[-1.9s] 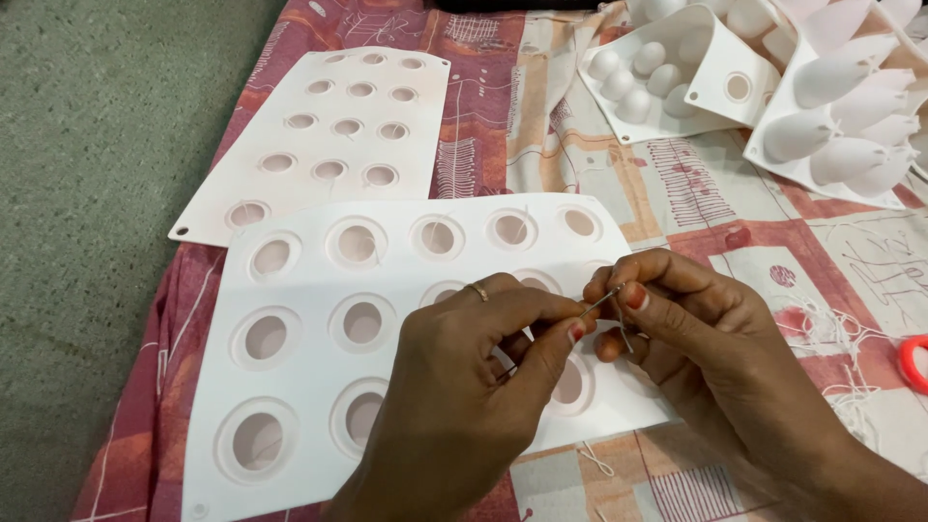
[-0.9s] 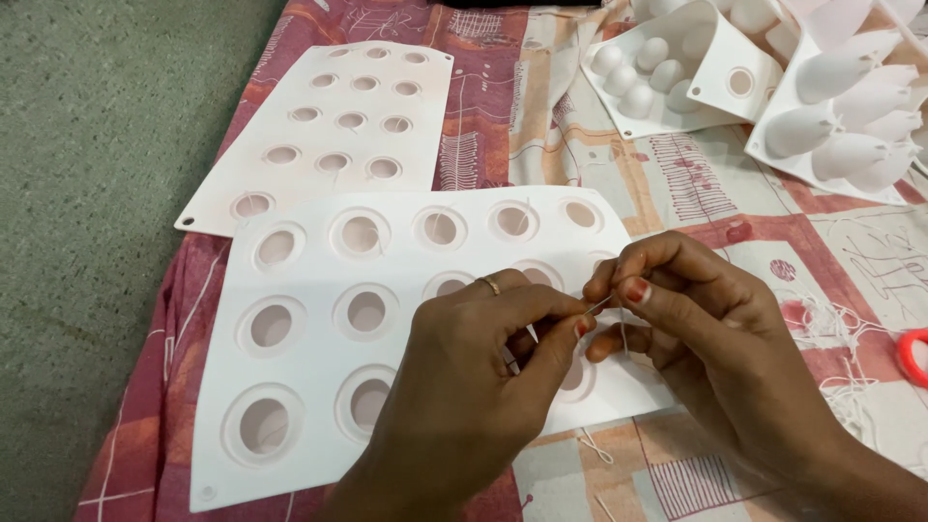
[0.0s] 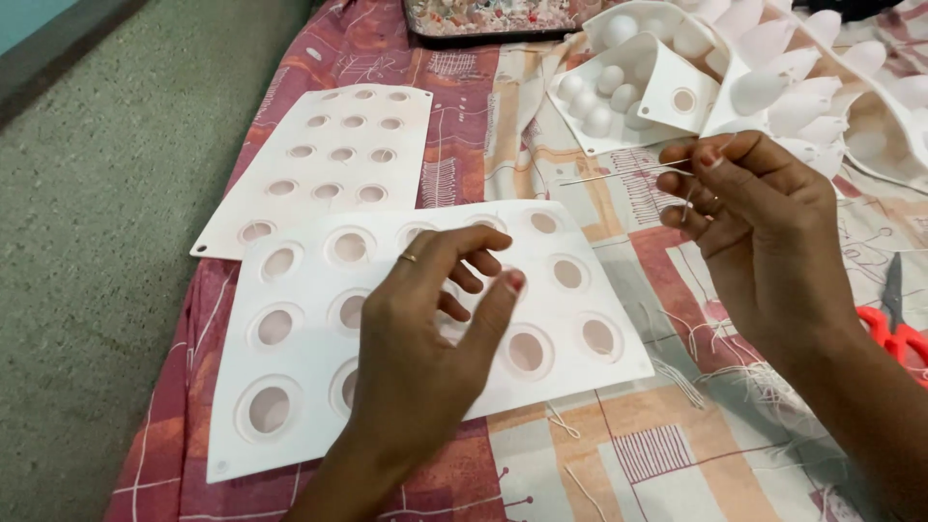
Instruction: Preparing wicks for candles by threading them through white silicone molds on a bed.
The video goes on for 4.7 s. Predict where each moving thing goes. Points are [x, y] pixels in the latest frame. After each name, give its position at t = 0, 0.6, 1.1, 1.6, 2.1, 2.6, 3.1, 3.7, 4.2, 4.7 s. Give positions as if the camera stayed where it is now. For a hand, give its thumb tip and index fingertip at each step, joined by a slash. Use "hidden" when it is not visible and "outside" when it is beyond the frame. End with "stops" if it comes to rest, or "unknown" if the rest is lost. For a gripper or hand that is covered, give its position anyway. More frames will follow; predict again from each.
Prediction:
white silicone tulip mold: [423, 322] [418, 326] [421, 328] [424, 331] [433, 327] [402, 247] [432, 293] stops
long metal needle: [631, 171] [634, 189] [626, 167] [630, 178] [642, 183] [736, 177] [575, 288] [561, 291] [556, 301] [530, 281]
short white wick: [687, 200] [681, 202] [675, 177] [675, 189] [691, 197] [699, 251] [712, 329] [693, 338] [644, 370] hidden
left hand: [510, 281]/[500, 246] [614, 430]/[558, 289] unknown
right hand: [703, 162]/[697, 164] [702, 158]/[698, 157] [693, 142]/[686, 142] [692, 152]/[684, 152] [711, 159]/[706, 155] [770, 144]/[776, 152] [673, 296]/[703, 274] [668, 301]/[670, 279] [645, 352]/[618, 319] [567, 309]/[554, 292]

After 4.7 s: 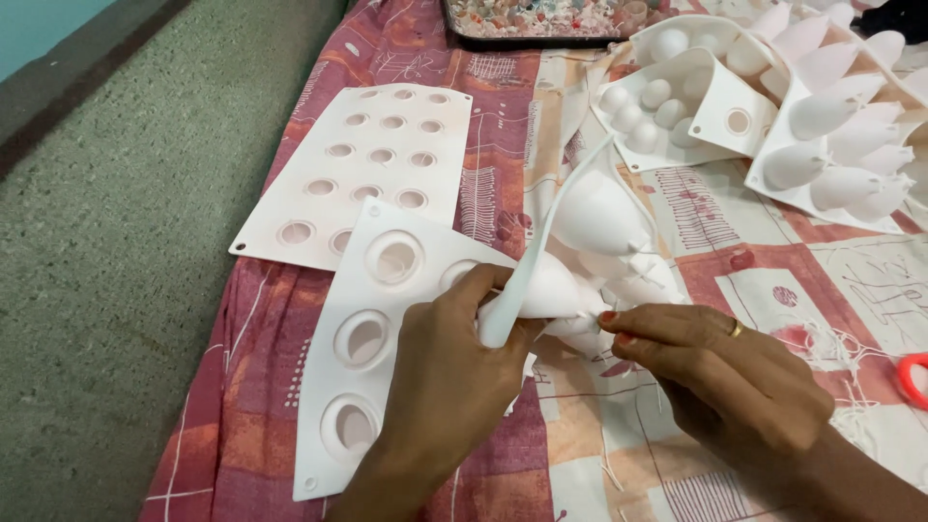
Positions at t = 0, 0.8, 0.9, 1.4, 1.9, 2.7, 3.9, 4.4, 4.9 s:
white silicone tulip mold: [481, 312] [468, 323] [466, 324] [448, 324] [461, 335] [473, 333] [501, 350] [497, 351] [484, 352]
long metal needle: [599, 319] [566, 283] [569, 289] [570, 305] [571, 322] [615, 320] [641, 356] [636, 352] [644, 337]
left hand: [540, 319]/[523, 285] [570, 437]/[563, 332] [605, 439]/[567, 338] [551, 341]/[533, 250] [556, 368]/[550, 290] [569, 383]/[562, 352] [561, 372]/[565, 362] [566, 336]/[569, 338] [569, 332]/[561, 333]
right hand: [637, 350]/[628, 334] [630, 309]/[624, 254] [620, 315]/[609, 256] [572, 317]/[563, 295] [619, 323]/[609, 295] [705, 298]/[695, 292] [703, 306]/[690, 308] [692, 300]/[679, 297] [715, 272]/[704, 274]

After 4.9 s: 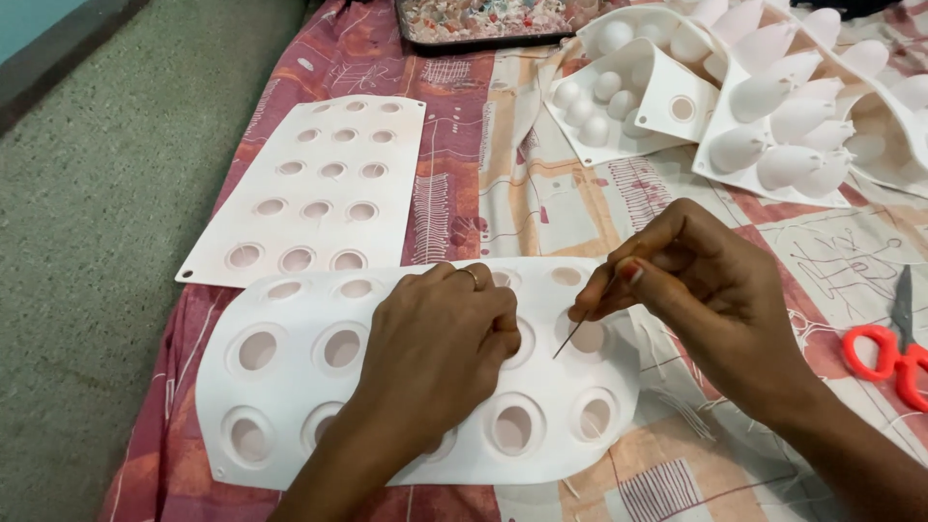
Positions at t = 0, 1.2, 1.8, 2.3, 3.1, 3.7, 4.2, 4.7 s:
white silicone tulip mold: [420, 362] [431, 382] [405, 323] [405, 332] [438, 331] [415, 337] [420, 343] [423, 331]
long metal needle: [570, 336] hidden hidden hidden hidden [584, 248] [570, 266] [502, 326]
left hand: [504, 335]/[497, 337] [443, 267]/[443, 251] [376, 228]/[351, 192] [373, 235]/[338, 181] [354, 267]/[331, 261] [315, 265]/[283, 252] [407, 267]/[420, 270] [492, 317]/[515, 318]
right hand: [635, 266]/[625, 269] [649, 266]/[653, 285] [637, 237]/[625, 249] [622, 284]/[619, 290] [623, 271]/[617, 249] [579, 297]/[572, 279] [592, 339]/[579, 315] [558, 437]/[536, 409]

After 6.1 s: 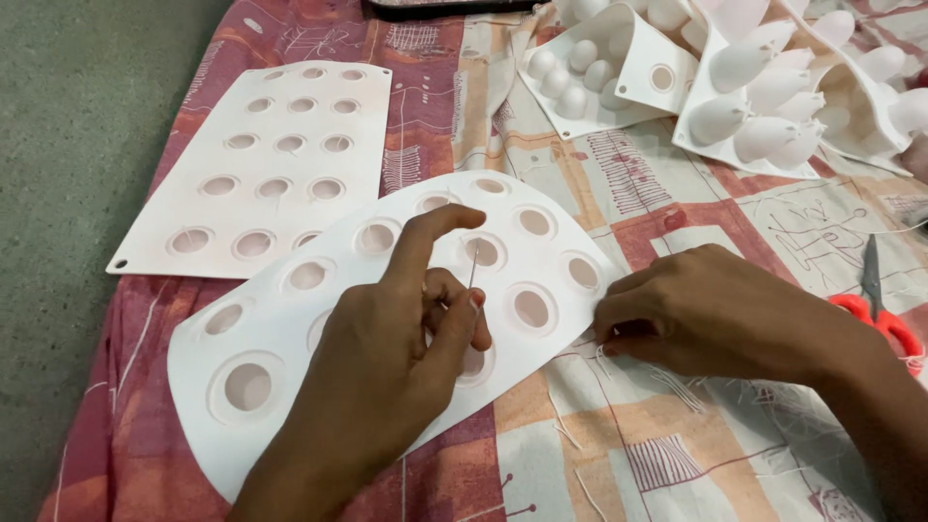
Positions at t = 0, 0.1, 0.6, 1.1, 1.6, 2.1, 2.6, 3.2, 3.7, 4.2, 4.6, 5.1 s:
long metal needle: [471, 283] [481, 277] [525, 352] [521, 370] [513, 380] [515, 389] [505, 303] [546, 321] stops
short white wick: [580, 352] [586, 357] [567, 372] [578, 354] [572, 361] [557, 368] [570, 325] [620, 397] [587, 357] [599, 345] [600, 359] [596, 358]
left hand: [476, 300]/[485, 245] [482, 311]/[498, 282] [577, 405]/[543, 374] [544, 370]/[532, 376] [546, 362]/[520, 377] [550, 364]/[527, 367] [521, 324]/[514, 258] [537, 335]/[538, 345] [537, 337]/[540, 344] [537, 341]/[532, 343] stops
right hand: [613, 349]/[593, 337] [617, 358]/[600, 343] [605, 371]/[583, 356] [626, 357]/[604, 336] [676, 257]/[666, 242] [568, 383]/[551, 328] [589, 331]/[581, 311] [608, 322]/[594, 330] [590, 304]/[564, 320] [583, 313]/[563, 322] [579, 317]/[562, 326] [578, 319]/[561, 329]

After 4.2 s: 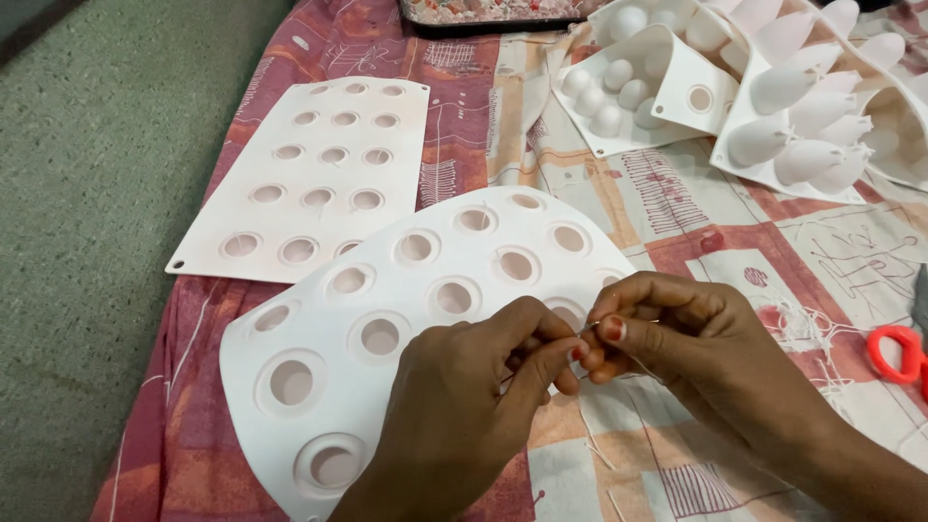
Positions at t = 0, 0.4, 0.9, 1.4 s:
short white wick: [631, 355] [632, 369] [627, 368] [595, 343]
right hand: [616, 323]/[594, 331] [611, 326]/[593, 335] [610, 329]/[592, 338] [609, 342]/[596, 332]

